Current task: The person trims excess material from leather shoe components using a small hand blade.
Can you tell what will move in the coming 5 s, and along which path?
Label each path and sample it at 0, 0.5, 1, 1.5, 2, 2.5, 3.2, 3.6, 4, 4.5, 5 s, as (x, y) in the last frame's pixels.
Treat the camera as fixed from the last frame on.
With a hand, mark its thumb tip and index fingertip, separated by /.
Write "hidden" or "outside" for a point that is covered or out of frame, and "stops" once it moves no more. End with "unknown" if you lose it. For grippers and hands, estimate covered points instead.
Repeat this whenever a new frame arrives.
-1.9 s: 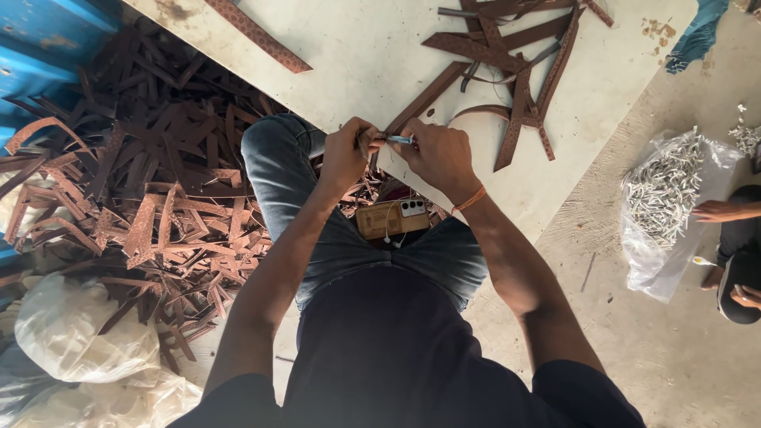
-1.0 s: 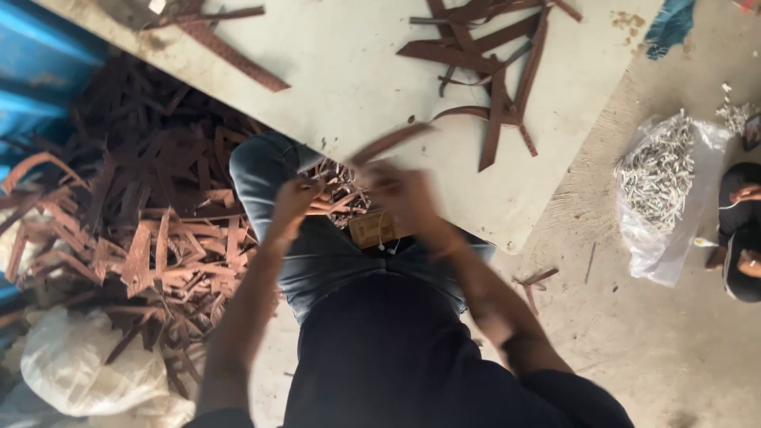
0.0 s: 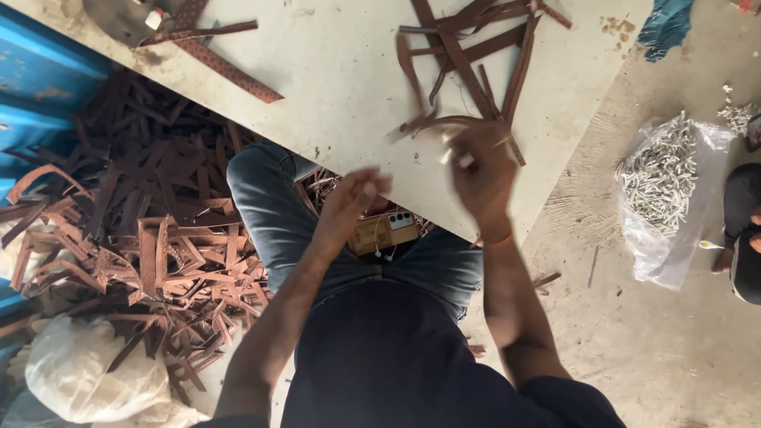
small red-handled snip blade: (459, 156) (414, 193) (387, 136) (389, 160) (388, 168) (384, 162) (379, 156) stops
brown V-shaped leather sandal strap: (426, 119) (359, 152) (361, 145) (365, 144) (364, 148) stops
left hand: (367, 184)/(380, 175) (357, 137)/(354, 123) (359, 157)/(359, 148) (366, 166)/(364, 151) (368, 149)/(362, 150) (366, 145)/(361, 151) (362, 146)/(357, 149) (359, 144)/(356, 148) (362, 156)/(361, 153) (356, 149)/(356, 149) (352, 145)/(353, 151)
right hand: (456, 150)/(451, 137) (405, 195)/(402, 173) (378, 142)/(393, 143) (375, 162)/(381, 151) (384, 172)/(392, 149) (383, 164)/(383, 151) (381, 160)/(378, 148) (381, 161)/(380, 143) (378, 158)/(375, 145) (382, 165)/(378, 149) (378, 161)/(378, 152)

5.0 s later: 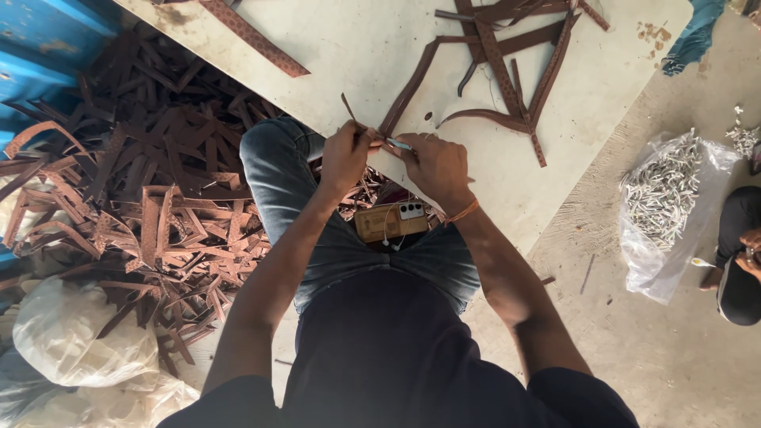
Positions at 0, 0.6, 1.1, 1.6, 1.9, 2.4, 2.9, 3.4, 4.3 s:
left hand: (371, 128)/(371, 134) (377, 138)/(378, 134) (369, 134)/(367, 138) (366, 131)/(365, 138) (366, 133)/(364, 139) (367, 133)/(368, 135) (365, 132)/(359, 140) (353, 128)/(356, 137) (330, 128)/(343, 130)

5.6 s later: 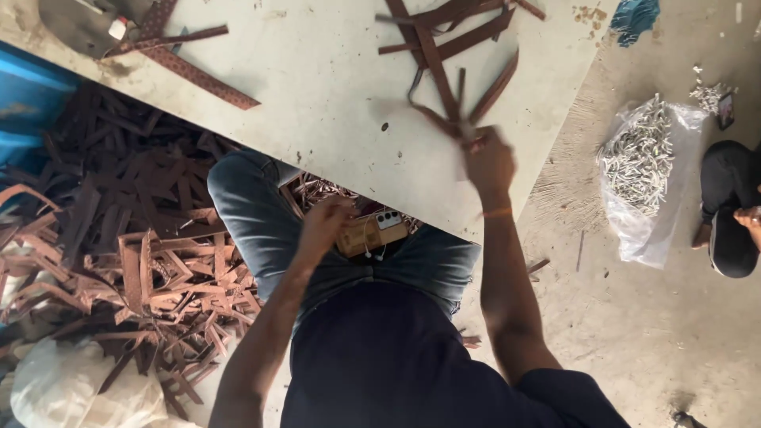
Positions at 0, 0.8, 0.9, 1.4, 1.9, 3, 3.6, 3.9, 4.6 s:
small red-handled snip blade: (471, 136) (398, 145) (398, 150) (373, 161) (392, 166) (365, 161) stops
brown V-shaped leather sandal strap: (464, 131) (344, 151) (339, 150) (352, 146) (355, 151) (350, 151) stops
left hand: (341, 204)/(347, 200) (346, 160)/(347, 150) (341, 157)/(340, 147) (357, 160)/(351, 146) (351, 154)/(353, 151) (349, 146)/(347, 151) stops
right hand: (458, 144)/(472, 138) (398, 149)/(397, 129) (396, 153)/(397, 139) (354, 160)/(357, 156) (381, 171)/(393, 158) (370, 162)/(370, 152) stops

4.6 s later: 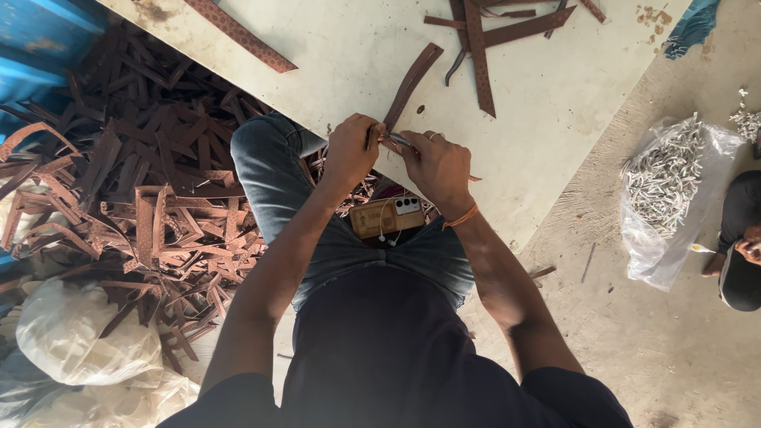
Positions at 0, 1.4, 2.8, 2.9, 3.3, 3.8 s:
small red-handled snip blade: (400, 141) (394, 144) (434, 164) (424, 169) (398, 149) (395, 139)
right hand: (403, 144)/(405, 134) (396, 147)/(400, 138) (417, 158)/(428, 139) (407, 163)/(414, 144) (393, 154)/(402, 138) (391, 144)/(396, 132)

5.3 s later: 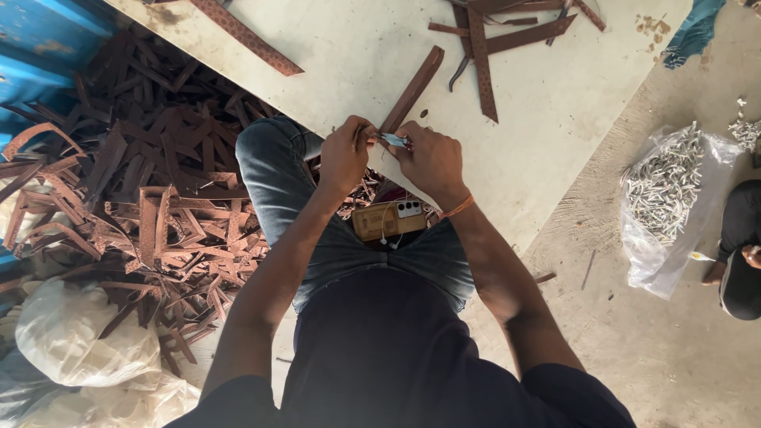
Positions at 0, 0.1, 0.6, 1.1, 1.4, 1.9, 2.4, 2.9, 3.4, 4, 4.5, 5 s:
small red-handled snip blade: (395, 140) (396, 141) (393, 145) (387, 144) (392, 145) (386, 140) (398, 150) (456, 164) (311, 200) (510, 178) (480, 173) (492, 155)
brown V-shaped leather sandal strap: (385, 132) (387, 131) (381, 133) (379, 132) (380, 133) (378, 131) (382, 135) (446, 140) (133, 206) hidden hidden hidden
left hand: (371, 127)/(371, 129) (371, 127)/(371, 130) (361, 126)/(362, 129) (362, 125)/(360, 128) (360, 124)/(358, 127) (361, 127)/(360, 128) (353, 128)/(360, 131) (275, 157)/(284, 160) (331, 181)/(340, 170) (388, 178)/(384, 173) (400, 176)/(391, 176) (398, 181)/(393, 176)
right hand: (393, 145)/(402, 136) (392, 146)/(401, 136) (390, 148)/(397, 137) (384, 149)/(388, 135) (388, 149)/(395, 136) (386, 145)/(389, 135) (387, 162)/(406, 141) (437, 165)/(445, 152) (321, 210)/(306, 183) (499, 172)/(486, 167) (469, 168)/(455, 162) (479, 144)/(468, 141)

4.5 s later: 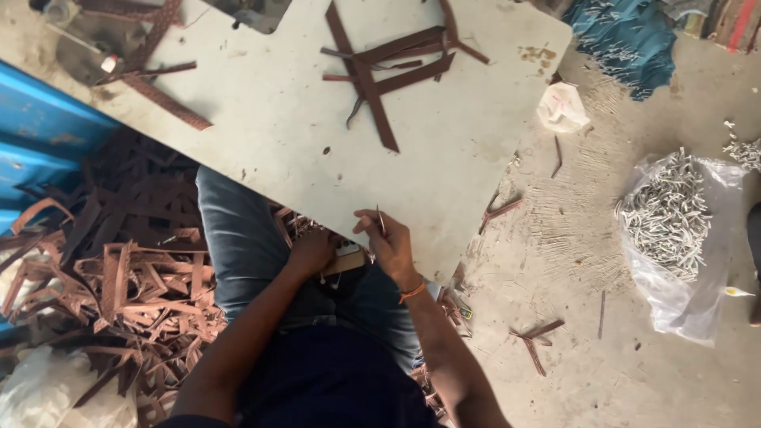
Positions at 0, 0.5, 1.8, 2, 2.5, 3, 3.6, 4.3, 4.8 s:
small red-handled snip blade: (382, 224) (398, 204) (484, 97) (397, 132) (367, 186) (424, 197) (377, 191) (375, 207) (361, 202)
brown V-shaped leather sandal strap: (360, 61) (360, 61) (451, 55) (344, 143) (345, 143) (336, 168) (347, 186) (350, 189) (352, 193)
left hand: (339, 238)/(335, 240) (343, 243)/(340, 239) (341, 236)/(334, 242) (342, 243)/(334, 249) (315, 189)/(337, 166) (348, 179)/(335, 164) (342, 201)/(346, 184) (350, 193)/(350, 194) (352, 192)/(351, 195)
right hand: (366, 219)/(358, 217) (382, 196)/(374, 195) (449, 89)/(445, 81) (381, 133)/(384, 123) (352, 186)/(357, 177) (406, 192)/(407, 181) (360, 194)/(369, 191) (355, 204)/(364, 181) (363, 204)/(361, 195)

